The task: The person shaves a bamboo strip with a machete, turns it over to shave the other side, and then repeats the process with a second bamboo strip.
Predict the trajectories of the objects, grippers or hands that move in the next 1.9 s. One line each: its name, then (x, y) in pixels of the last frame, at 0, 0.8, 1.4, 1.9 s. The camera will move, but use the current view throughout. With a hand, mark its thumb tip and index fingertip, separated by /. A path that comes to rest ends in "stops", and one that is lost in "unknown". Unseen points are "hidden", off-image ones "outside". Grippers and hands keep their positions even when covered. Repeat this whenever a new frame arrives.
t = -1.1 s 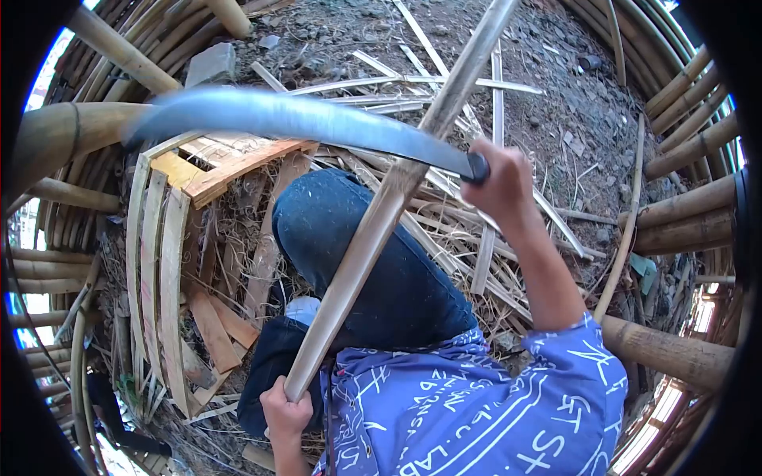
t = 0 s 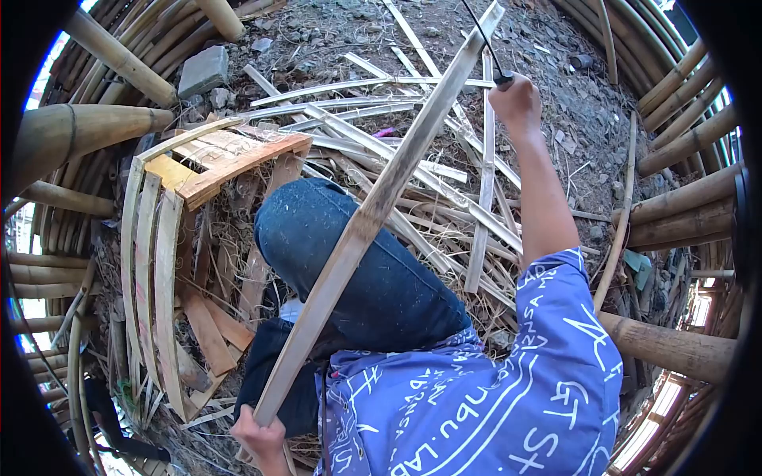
curved steel machete: (480, 29) (292, 121) (461, 50) (295, 118)
long bamboo strip: (374, 212) (365, 226) (375, 224) (374, 225)
left hand: (263, 408)/(258, 418) (278, 412)/(274, 421) (269, 412)/(264, 420) (286, 404)/(280, 414)
right hand: (500, 79)/(499, 81) (425, 163)/(432, 154) (468, 114)/(462, 114) (430, 178)/(435, 172)

